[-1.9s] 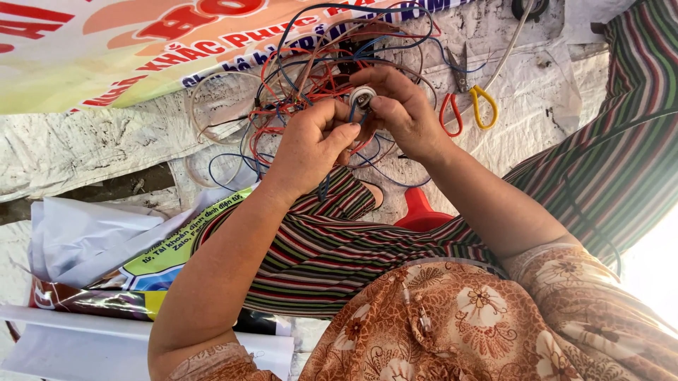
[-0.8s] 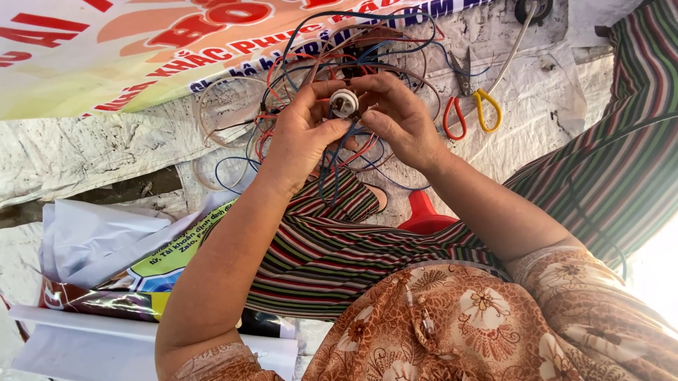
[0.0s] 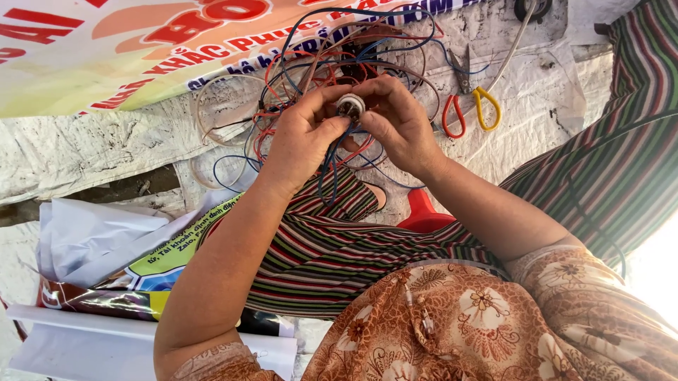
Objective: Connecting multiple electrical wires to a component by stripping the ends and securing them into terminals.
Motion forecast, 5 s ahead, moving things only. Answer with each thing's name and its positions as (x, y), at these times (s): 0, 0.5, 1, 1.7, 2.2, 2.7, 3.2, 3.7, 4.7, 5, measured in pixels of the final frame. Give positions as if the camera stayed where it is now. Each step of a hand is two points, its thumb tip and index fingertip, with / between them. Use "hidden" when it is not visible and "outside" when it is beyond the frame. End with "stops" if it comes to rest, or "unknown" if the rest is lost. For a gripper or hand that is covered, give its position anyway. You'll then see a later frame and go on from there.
white and metal round socket with blue leads: (351, 106) (347, 107) (352, 104) (351, 110) (335, 97) (319, 86) (323, 88) (319, 84) (304, 77) (290, 71)
blue and orange screwdriver: hidden (423, 100) (423, 100) (423, 100) (423, 100) (423, 100) (423, 100) (377, 115) hidden (446, 107)
left hand: (347, 119)/(351, 85) (345, 121)/(347, 85) (354, 123)/(351, 84) (357, 124)/(354, 91) (344, 111)/(338, 88) (323, 102)/(321, 80) (330, 101)/(326, 72) (319, 93)/(321, 69) (305, 87)/(305, 62) (290, 73)/(295, 61)
right hand: (361, 116)/(355, 89) (354, 122)/(353, 91) (362, 114)/(360, 91) (359, 114)/(360, 96) (384, 83)/(380, 73) (451, 119)/(482, 84) (410, 102)/(409, 80) (398, 123)/(406, 117) (404, 105)/(406, 102) (429, 109)/(416, 93)

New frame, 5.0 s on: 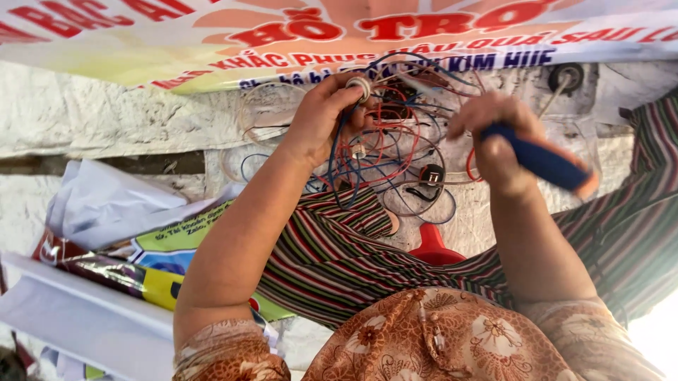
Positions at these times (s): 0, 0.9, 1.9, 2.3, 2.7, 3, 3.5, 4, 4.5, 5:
white and metal round socket with blue leads: (358, 89) (353, 85) (350, 89) (350, 82) (349, 83) (348, 88) (341, 75) (378, 93) (385, 97) (381, 100)
blue and orange screwdriver: (503, 143) (446, 186) (431, 199) (432, 199) (436, 204) (431, 205) (469, 178) (407, 163) (435, 134) (450, 140)
left hand: (359, 91)/(363, 82) (354, 88)/(362, 74) (352, 91)/(355, 70) (352, 89)/(354, 68) (349, 99)/(354, 63) (354, 98)/(355, 64) (349, 85)/(348, 59) (370, 84)/(377, 69) (371, 96)/(382, 76) (367, 94)/(380, 87)
right hand: (488, 141)/(475, 127) (428, 196)/(427, 186) (398, 193)/(407, 195) (393, 189)/(401, 195) (395, 196)/(405, 198) (391, 198)/(403, 202) (420, 150)/(417, 161) (358, 173)/(351, 158) (390, 145)/(401, 127) (439, 153)/(449, 147)

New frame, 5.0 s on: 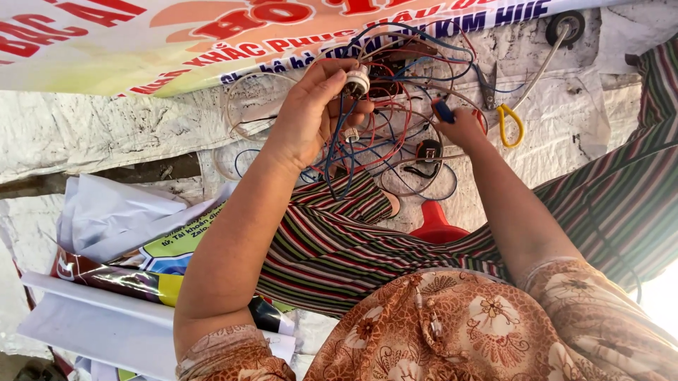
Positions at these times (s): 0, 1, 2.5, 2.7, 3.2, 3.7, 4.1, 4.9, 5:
white and metal round socket with blue leads: (357, 81) (371, 93) hidden hidden (368, 88) (374, 100) (375, 100) (380, 93) (384, 90)
blue and orange screwdriver: (444, 112) (471, 142) stops
left hand: (341, 77)/(354, 67) (366, 83)/(365, 77) (383, 102)/(384, 104) (381, 105)/(383, 104) (362, 94)/(365, 72) (378, 110)/(367, 86) (377, 107)/(371, 84) (371, 111)/(383, 70) (375, 99)/(385, 65)
right hand: (434, 127)/(445, 120) (364, 132)/(378, 112) (383, 120)/(382, 114) (382, 119)/(382, 114) (391, 111)/(405, 99) (388, 109)/(397, 103) (385, 112)/(391, 107) (388, 109)/(398, 105) (387, 107)/(408, 99)

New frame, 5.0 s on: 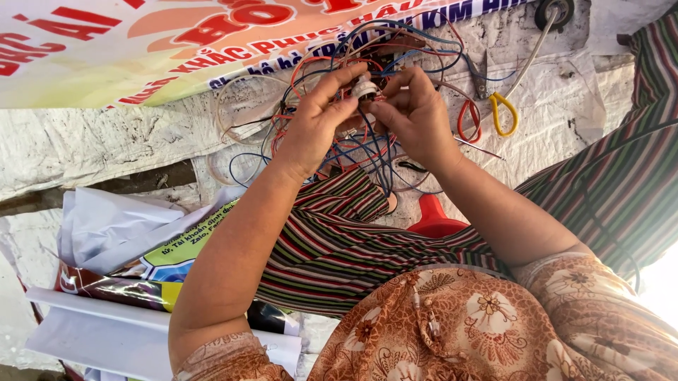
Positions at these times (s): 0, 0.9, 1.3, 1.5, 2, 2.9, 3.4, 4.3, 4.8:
white and metal round socket with blue leads: (366, 89) (361, 108) (313, 88) (297, 81) (173, 59) (276, 61) (263, 74) (348, 111) (349, 135)
white plastic socket cap: hidden hidden hidden hidden hidden (331, 168) (338, 150) (367, 115) (364, 145)
left hand: (356, 99)/(365, 64) (357, 121)/(365, 91) (310, 107)/(308, 76) (294, 105)/(290, 63) (181, 93)/(145, 25) (276, 83)/(257, 45) (269, 98)/(253, 48) (352, 127)/(342, 96) (344, 144)/(353, 109)
right hand: (370, 106)/(391, 97) (367, 129)/(377, 94) (360, 145)/(348, 134) (351, 132)/(327, 118) (342, 129)/(326, 119) (328, 192)/(345, 125) (339, 165)/(334, 136) (355, 138)/(374, 99) (376, 129)/(354, 132)

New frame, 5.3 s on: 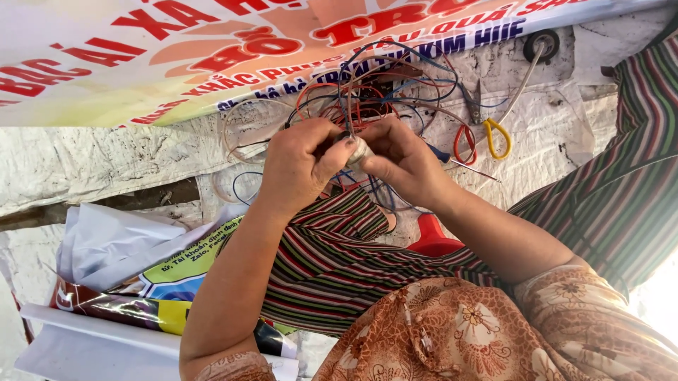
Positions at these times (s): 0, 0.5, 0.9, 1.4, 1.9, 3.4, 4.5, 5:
white and metal round socket with blue leads: (353, 148) (348, 147) (354, 158) (341, 143) (254, 99) (287, 131) stops
blue and orange screwdriver: (447, 158) (447, 158) (447, 158) (447, 158) (447, 158) (447, 158) (447, 158) (439, 135)
scissors with red and yellow handles: (477, 123) (477, 123) (477, 123) (477, 123) (477, 123) (505, 93) (529, 125) (525, 122)
white plastic socket cap: (361, 153) (354, 153) (356, 169) (350, 154) (260, 109) hidden (284, 135) (288, 137)
left hand: (353, 135)/(347, 144) (352, 137)/(341, 137) (361, 148)/(352, 139) (350, 168)/(354, 130) (286, 120)/(275, 87) (299, 152)/(292, 129) (296, 146)/(293, 120) (297, 146)/(291, 122)
right hand: (362, 166)/(359, 135) (348, 179)/(359, 138) (360, 172)/(346, 154) (363, 162)/(353, 139) (463, 130)/(490, 122) (500, 113)/(510, 87) (507, 136)/(542, 128) (435, 131)/(445, 122)

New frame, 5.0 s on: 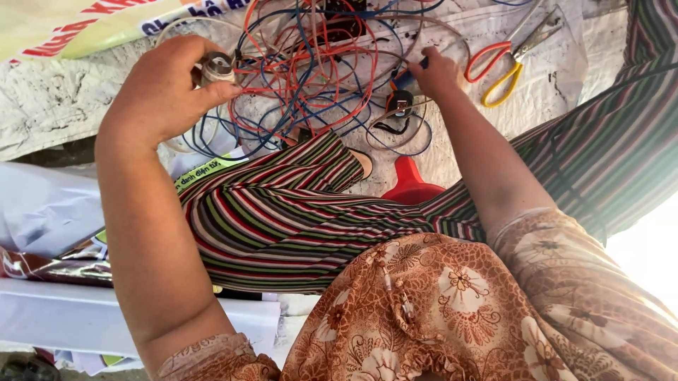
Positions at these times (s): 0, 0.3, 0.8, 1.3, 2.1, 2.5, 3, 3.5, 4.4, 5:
white and metal round socket with blue leads: (218, 68) (217, 67) (232, 65) hidden hidden hidden hidden hidden hidden hidden
blue and orange screwdriver: (415, 69) (431, 73) (321, 69) (302, 60) hidden hidden hidden hidden hidden hidden
white sheathed cable: hidden hidden hidden (324, 64) (350, 16) (345, 22) (324, 24) (327, 1) (335, 5) (327, 4)
left hand: (233, 89)/(222, 55) (237, 88)/(222, 56) (243, 82)/(231, 57) (281, 81)/(288, 48) (325, 65)/(328, 64) (340, 82)/(346, 89) (321, 64)/(333, 85) (321, 57)/(326, 58) (318, 55)/(324, 59) (331, 59)/(331, 63)
right hand: (411, 61)/(423, 50) (441, 57)/(447, 51) (320, 101)/(339, 77) (322, 92)/(326, 87) (342, 84)/(340, 41) (345, 76)/(348, 67) (406, 6)/(353, 26) (353, 37)/(355, 42) (346, 41)/(348, 39) (350, 47)/(349, 30)

